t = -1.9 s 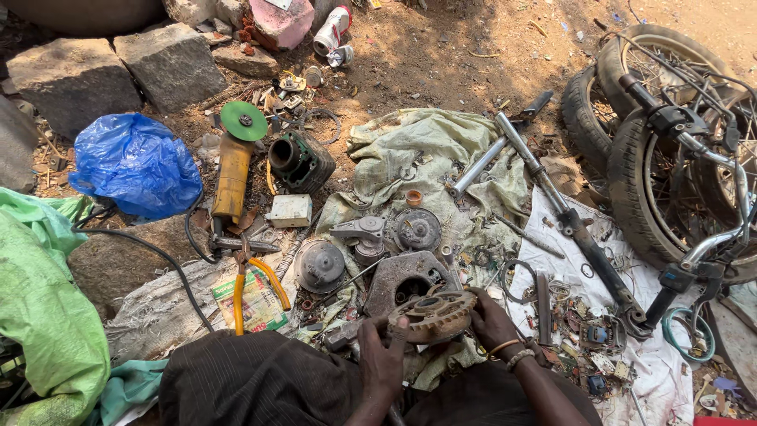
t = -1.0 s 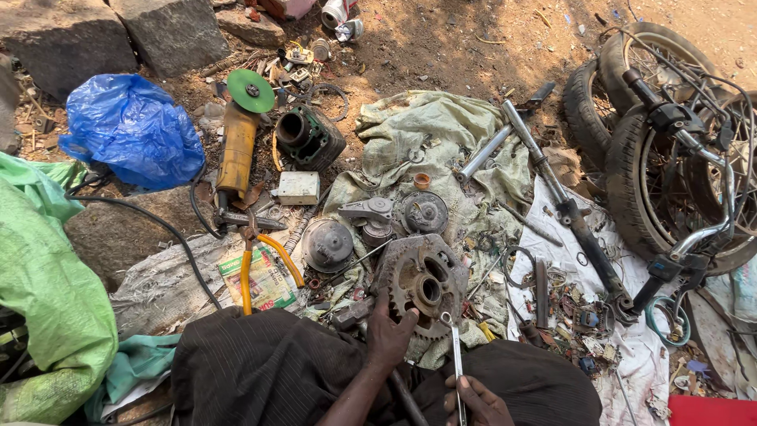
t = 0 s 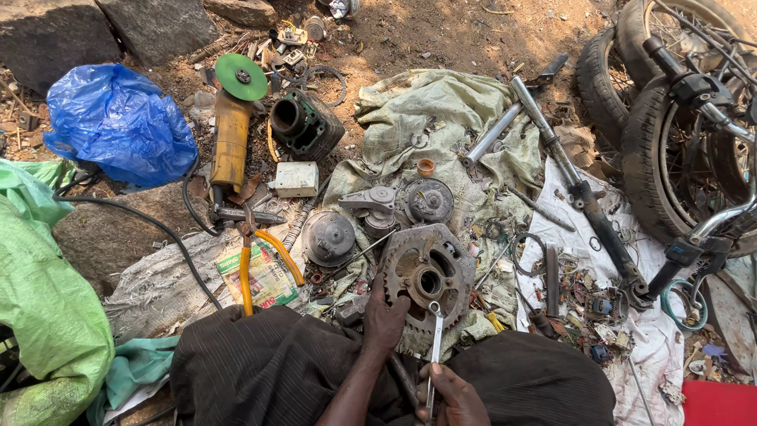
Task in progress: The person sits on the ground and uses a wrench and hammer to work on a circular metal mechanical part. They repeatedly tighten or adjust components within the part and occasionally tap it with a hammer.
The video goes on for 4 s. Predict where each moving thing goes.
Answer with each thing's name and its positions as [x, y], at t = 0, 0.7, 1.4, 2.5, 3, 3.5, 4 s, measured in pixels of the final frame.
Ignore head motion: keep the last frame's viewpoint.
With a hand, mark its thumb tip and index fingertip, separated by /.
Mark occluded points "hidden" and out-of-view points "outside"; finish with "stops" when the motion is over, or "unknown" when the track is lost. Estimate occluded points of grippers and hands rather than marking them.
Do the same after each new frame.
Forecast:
silver ring wrench: [434, 359] [405, 255] [441, 361] [468, 287] [456, 317] [442, 354] [446, 349]
left hand: [406, 299]/[391, 274] [411, 281]/[391, 257] [419, 281]/[390, 251] [429, 285]/[398, 247] stops
right hand: [437, 365]/[425, 373] [447, 263]/[447, 262] [446, 367]/[435, 371] [486, 273]/[487, 272] [483, 321]/[482, 319] [444, 354]/[435, 361] [445, 353]/[436, 361]

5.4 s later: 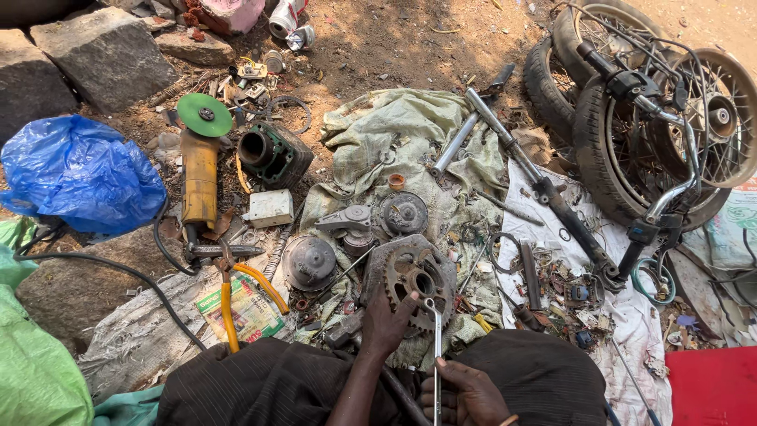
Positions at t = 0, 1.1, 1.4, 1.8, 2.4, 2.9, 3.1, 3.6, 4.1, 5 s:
round toothed metal sprocket with hub: [418, 286] [416, 283] [415, 282] [416, 292] [423, 280] [433, 287] [441, 281] [439, 285] [433, 291] [433, 284]
silver ring wrench: [438, 359] [415, 356] [474, 342] [373, 268] [532, 343] [504, 324] [492, 331] [497, 324] [503, 310] [504, 299]
left hand: [417, 294]/[396, 287] [411, 289]/[397, 285] [410, 289]/[400, 285] [410, 293]/[390, 286] [431, 307]/[428, 291] [437, 308]/[429, 300] [445, 302]/[433, 287] [444, 306]/[438, 294] [443, 310]/[427, 297] [346, 337]/[346, 341]
right hand: [439, 360]/[433, 371] [429, 354]/[416, 362] [477, 339]/[479, 355] [419, 276]/[420, 271] [535, 360]/[519, 371] [511, 309]/[499, 317] [497, 322]/[485, 329] [501, 317]/[488, 321] [488, 324]/[502, 315] [493, 308]/[510, 294]

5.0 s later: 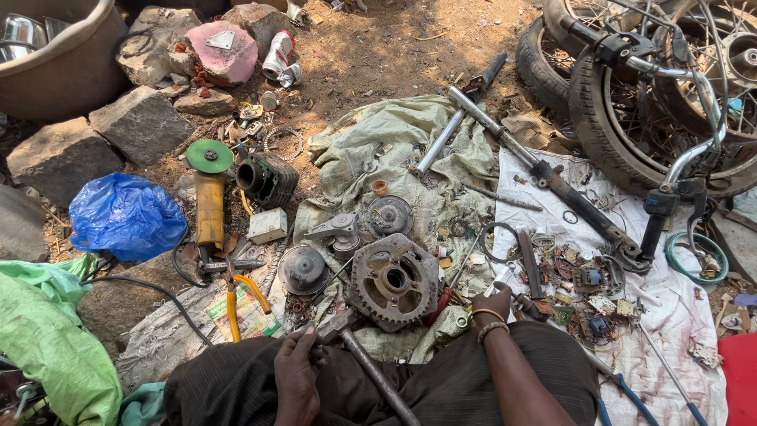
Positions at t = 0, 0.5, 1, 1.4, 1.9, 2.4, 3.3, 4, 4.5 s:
round toothed metal sprocket with hub: [394, 283] [394, 283] [373, 291] [374, 294] [381, 296] [382, 297] [381, 295] stops
left hand: [312, 333]/[314, 337] [358, 258]/[342, 243] [349, 275]/[344, 261] [343, 283]/[343, 275] [344, 271]/[343, 273] [349, 261]/[342, 263] [347, 277]/[355, 271] [358, 287]/[361, 279] [353, 282]/[359, 275]
right hand: [476, 301]/[497, 286] outside outside/[502, 419] [413, 287]/[410, 274] [402, 267]/[404, 261] [405, 279]/[408, 269] [390, 313]/[403, 312] [373, 307]/[385, 302] [369, 305]/[382, 303]

